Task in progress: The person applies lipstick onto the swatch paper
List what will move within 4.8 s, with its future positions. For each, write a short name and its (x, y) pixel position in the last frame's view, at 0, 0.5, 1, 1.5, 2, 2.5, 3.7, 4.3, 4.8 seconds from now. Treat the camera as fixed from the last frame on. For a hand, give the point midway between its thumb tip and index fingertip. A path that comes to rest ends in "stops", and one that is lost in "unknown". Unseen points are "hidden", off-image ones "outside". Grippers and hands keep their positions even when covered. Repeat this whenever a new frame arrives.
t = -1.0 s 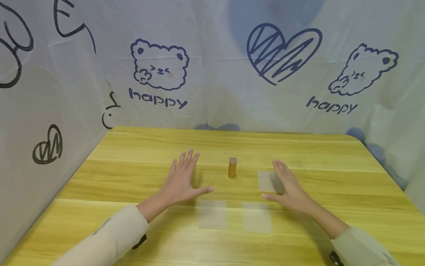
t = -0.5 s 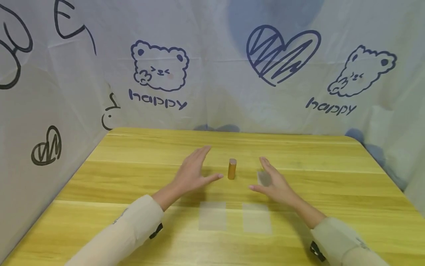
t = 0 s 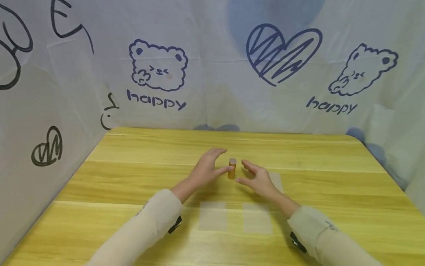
red lipstick in gold tube: (232, 174) (232, 174) (233, 174) (233, 173) (233, 172) (236, 175) (239, 187) (243, 190) (245, 193)
gold lipstick cap: (232, 163) (232, 163) (233, 163) (233, 163) (232, 164) (228, 169) (227, 185) (228, 189) (226, 191)
left hand: (228, 157) (231, 159) (233, 160) (234, 160) (233, 160) (226, 165) (225, 184) (225, 188) (224, 191)
right hand: (237, 167) (232, 169) (230, 171) (229, 171) (229, 174) (233, 176) (237, 187) (237, 190) (239, 193)

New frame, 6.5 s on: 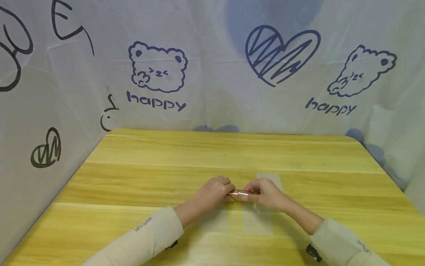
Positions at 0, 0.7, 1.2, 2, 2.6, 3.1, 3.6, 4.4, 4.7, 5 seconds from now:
red lipstick in gold tube: (246, 194) (251, 187) (254, 180) (255, 178) (253, 180) (250, 180) (241, 182) (233, 188) stops
gold lipstick cap: (232, 194) (225, 179) (226, 172) stops
left hand: (231, 193) (226, 179) (228, 172) (228, 175) (227, 174) (223, 167) (230, 174) (231, 179) stops
right hand: (240, 193) (249, 188) (253, 181) (254, 180) (253, 182) (250, 182) (241, 185) (232, 191) stops

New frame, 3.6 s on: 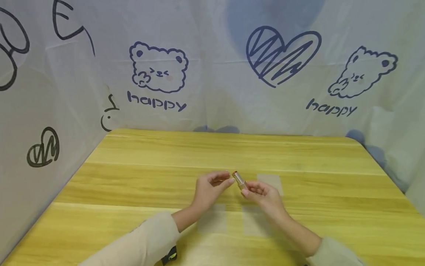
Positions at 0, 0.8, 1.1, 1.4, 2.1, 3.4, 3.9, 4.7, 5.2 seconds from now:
red lipstick in gold tube: (241, 183) (233, 188) (233, 190) (233, 192) (234, 195) (235, 196) (235, 196) (239, 195) (235, 194)
left hand: (230, 174) (231, 180) (231, 181) (231, 181) (231, 184) (235, 186) stops
right hand: (241, 185) (232, 191) (230, 193) (230, 193) (232, 196) stops

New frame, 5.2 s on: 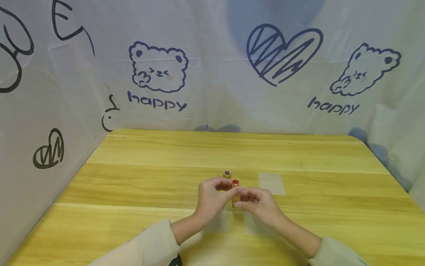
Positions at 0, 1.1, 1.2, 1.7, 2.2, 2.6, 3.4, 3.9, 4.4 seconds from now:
red lipstick in gold tube: (236, 194) (237, 195) (238, 196) (237, 197) (236, 193) (237, 193) (246, 184) (241, 188) (235, 192)
left hand: (237, 184) (236, 186) (236, 187) (237, 189) (236, 185) (236, 186) (213, 195) (207, 207) unknown
right hand: (234, 198) (234, 198) (234, 198) (234, 201) (234, 197) (234, 198) (242, 192) (240, 195) (237, 195)

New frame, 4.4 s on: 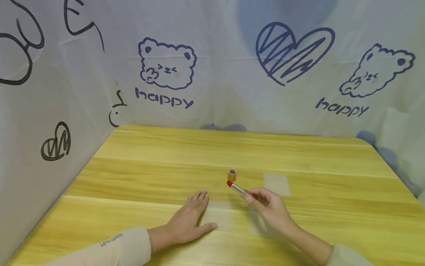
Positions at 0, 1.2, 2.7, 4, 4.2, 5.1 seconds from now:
red lipstick in gold tube: (240, 191) (224, 204) (215, 206) (214, 209) stops
right hand: (243, 193) (224, 204) (216, 205) (214, 208) stops

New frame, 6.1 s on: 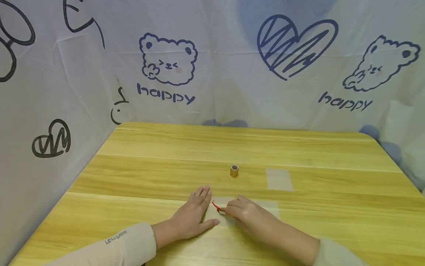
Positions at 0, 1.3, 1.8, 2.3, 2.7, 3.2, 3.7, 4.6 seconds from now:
red lipstick in gold tube: (222, 211) (227, 215) (230, 218) (233, 220) (237, 217) (250, 207) (264, 200) (271, 200)
right hand: (226, 212) (230, 216) (232, 217) (235, 221) (238, 217) (251, 208) (264, 202) (271, 202)

